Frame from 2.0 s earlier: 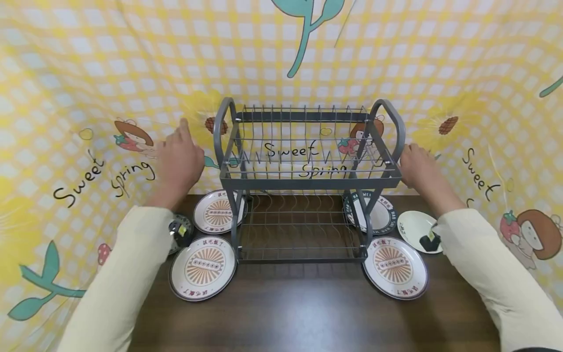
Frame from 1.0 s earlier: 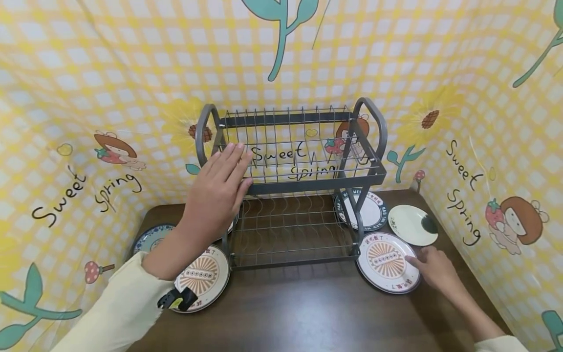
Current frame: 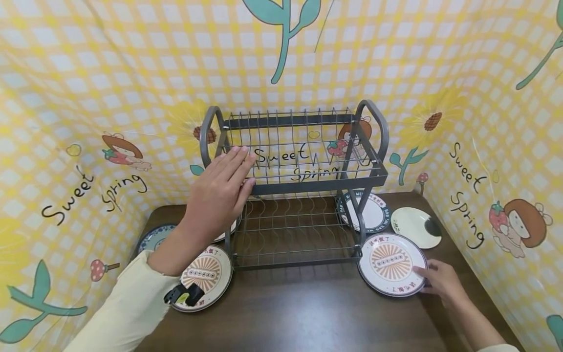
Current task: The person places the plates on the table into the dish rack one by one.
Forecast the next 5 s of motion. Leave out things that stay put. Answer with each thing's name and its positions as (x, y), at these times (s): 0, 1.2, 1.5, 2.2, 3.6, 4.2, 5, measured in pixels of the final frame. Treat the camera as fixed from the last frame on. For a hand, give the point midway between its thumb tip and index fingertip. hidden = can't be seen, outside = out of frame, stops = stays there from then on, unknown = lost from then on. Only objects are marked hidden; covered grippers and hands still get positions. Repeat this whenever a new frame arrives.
white plate with orange sunburst: (392, 264) (416, 220) (423, 207) (435, 172) (447, 107) (413, 94) (380, 100)
right hand: (404, 266) (428, 236) (435, 224) (447, 197) (453, 155) (424, 137) (393, 124)

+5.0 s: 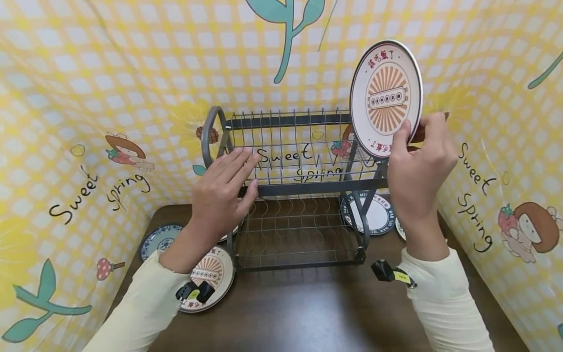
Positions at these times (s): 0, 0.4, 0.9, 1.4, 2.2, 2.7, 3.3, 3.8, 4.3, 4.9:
white plate with orange sunburst: (386, 99) (374, 108) (369, 114) stops
right hand: (399, 123) (386, 121) (379, 123) (379, 119) (368, 124) (375, 144) (368, 179) stops

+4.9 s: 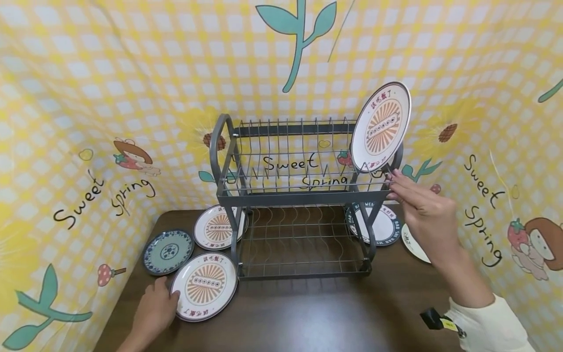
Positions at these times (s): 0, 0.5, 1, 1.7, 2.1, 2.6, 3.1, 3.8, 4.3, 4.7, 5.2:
white plate with orange sunburst: (204, 286) (206, 285) (206, 285) (203, 285) (190, 279) (176, 256) (190, 243) (215, 220) (263, 203) (283, 208) (293, 208)
left hand: (163, 282) (162, 283) (162, 291) (164, 295) (150, 286) (133, 264) (144, 248) (168, 222) (209, 212) (229, 214) (236, 208)
right hand: (377, 188) (378, 188) (377, 187) (377, 188) (377, 187) (377, 188) (377, 189) (385, 184) (329, 200) (313, 207) (328, 220)

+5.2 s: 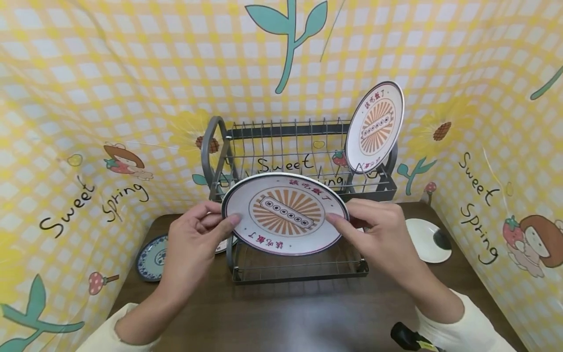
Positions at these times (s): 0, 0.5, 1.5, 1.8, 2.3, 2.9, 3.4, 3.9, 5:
white plate with orange sunburst: (285, 213) (335, 162) (402, 92) (379, 101) (362, 106) (351, 120) (347, 125) (351, 126) (356, 127)
left hand: (229, 213) (229, 184) (249, 183) stops
right hand: (322, 223) (375, 186) (411, 147) (391, 133) (371, 132) (361, 142) (356, 142) stops

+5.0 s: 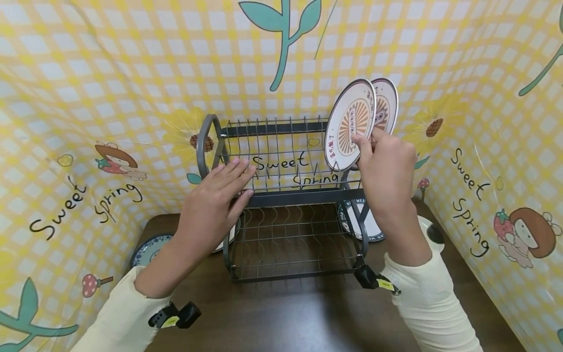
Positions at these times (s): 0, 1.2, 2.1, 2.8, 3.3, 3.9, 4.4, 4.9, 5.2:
white plate with teal lettered rim: (362, 221) (362, 221) (362, 221) (367, 221) (369, 219) (383, 214) (401, 203) (411, 190) (420, 181)
right hand: (348, 138) (387, 217) (366, 234) (364, 233) (369, 233) (387, 233) (404, 227) (414, 212) (426, 201)

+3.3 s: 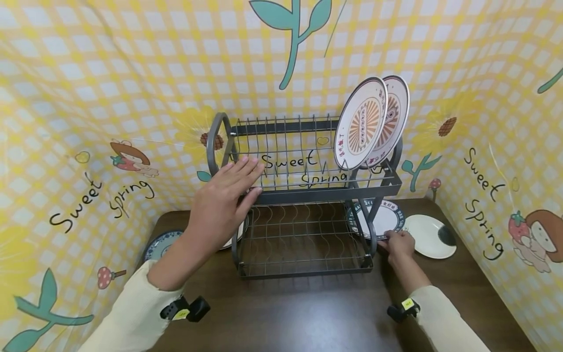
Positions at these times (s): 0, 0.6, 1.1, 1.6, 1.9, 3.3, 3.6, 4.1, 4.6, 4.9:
white plate with teal lettered rim: (377, 218) (394, 216) (412, 205) (425, 192) (435, 184) (505, 122) (498, 113) (471, 91) (406, 80) (387, 79)
right hand: (377, 233) (396, 233) (413, 227) (425, 212) (437, 202) (500, 175) (500, 174) (466, 153) (411, 138) (395, 132)

